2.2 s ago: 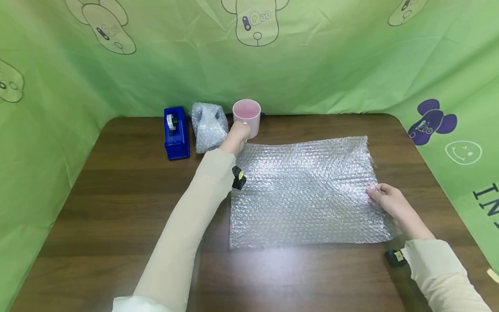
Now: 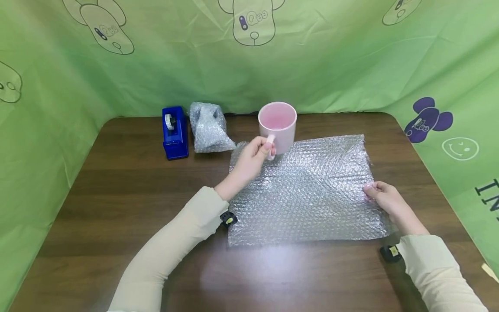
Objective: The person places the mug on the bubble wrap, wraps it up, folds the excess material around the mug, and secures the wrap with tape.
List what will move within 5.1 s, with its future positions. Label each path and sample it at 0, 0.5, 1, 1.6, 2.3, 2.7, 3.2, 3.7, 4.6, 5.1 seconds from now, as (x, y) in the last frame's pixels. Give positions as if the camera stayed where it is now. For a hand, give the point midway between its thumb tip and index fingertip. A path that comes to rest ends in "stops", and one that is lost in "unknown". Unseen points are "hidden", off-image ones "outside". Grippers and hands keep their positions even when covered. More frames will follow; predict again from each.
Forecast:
pink mug: (278, 127) (303, 160) (308, 171) stops
bubble wrap sheet: (303, 192) (304, 192) (303, 195) (303, 197) (304, 197) (305, 197) (300, 196) (294, 196) (284, 193) (282, 191)
left hand: (279, 145) (293, 178) (297, 189) (297, 191) (299, 190) (279, 170) (232, 170) (237, 171) (248, 167) (255, 156)
right hand: (372, 191) (373, 191) (371, 191) (372, 190) (373, 192) (379, 201) unknown

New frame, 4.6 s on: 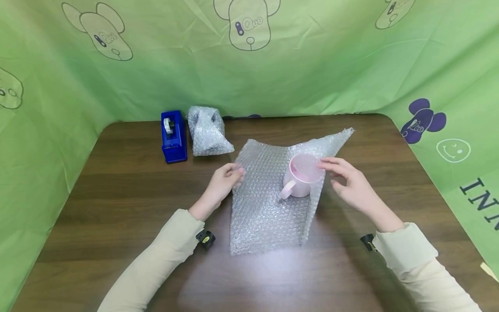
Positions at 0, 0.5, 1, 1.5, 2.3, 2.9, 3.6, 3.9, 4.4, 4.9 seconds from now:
bubble wrap sheet: (282, 194) (281, 193) (283, 190) (287, 188) (292, 188) stops
left hand: (246, 169) (253, 158) (264, 152) (288, 156) (303, 157) (302, 161) stops
right hand: (332, 174) (320, 182) (315, 182) (314, 184) (315, 186) (318, 187) (316, 187) (315, 185) (339, 151) (338, 154)

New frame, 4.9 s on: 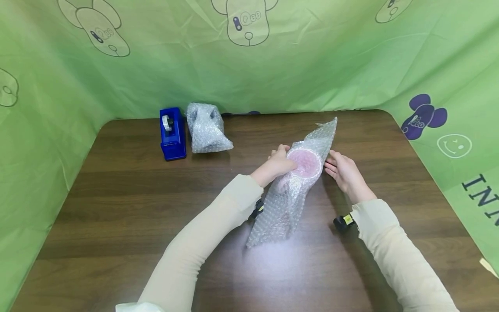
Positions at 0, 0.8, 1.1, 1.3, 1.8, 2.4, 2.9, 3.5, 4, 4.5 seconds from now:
right hand: (337, 151) (328, 141) (328, 142) (326, 143) (323, 144) (321, 151) (325, 145) (317, 148) (324, 143) (311, 142)

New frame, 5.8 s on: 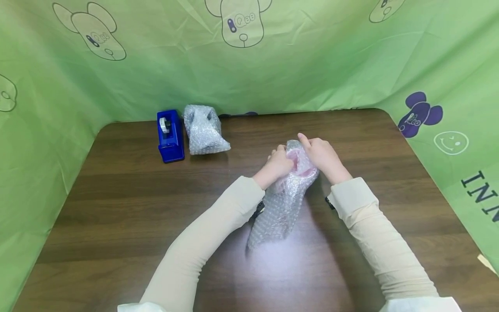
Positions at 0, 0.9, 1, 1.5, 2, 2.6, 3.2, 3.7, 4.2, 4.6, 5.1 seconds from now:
bubble wrap sheet: (286, 190) (284, 190) (284, 189) (284, 190) (286, 190) (287, 190) (290, 184) (292, 180) stops
left hand: (294, 154) (289, 148) (286, 147) (265, 195) (272, 213) (274, 213) (276, 187) (283, 176) (289, 167) (293, 166) (294, 163)

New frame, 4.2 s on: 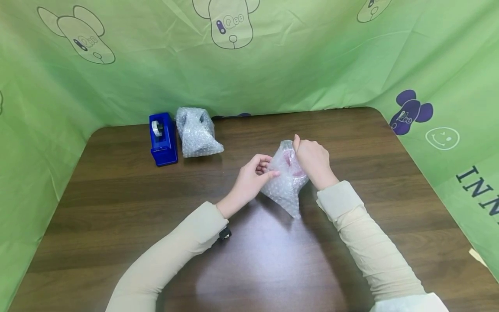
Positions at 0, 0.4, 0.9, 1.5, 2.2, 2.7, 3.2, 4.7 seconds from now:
left hand: (282, 167) (286, 166) (287, 163) (287, 164) (288, 162) (286, 159) (287, 160) (296, 164)
right hand: (306, 144) (305, 143) (306, 140) (307, 148) (307, 152) (303, 156) (301, 157) (308, 152)

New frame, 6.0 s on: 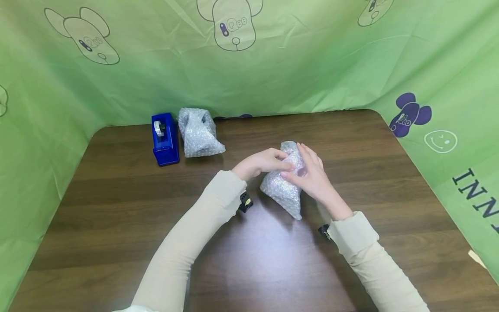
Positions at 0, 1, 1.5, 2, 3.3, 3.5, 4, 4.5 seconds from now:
left hand: (299, 165) (176, 112) (154, 134) (161, 135) (161, 128) (160, 128) (157, 128) (154, 129)

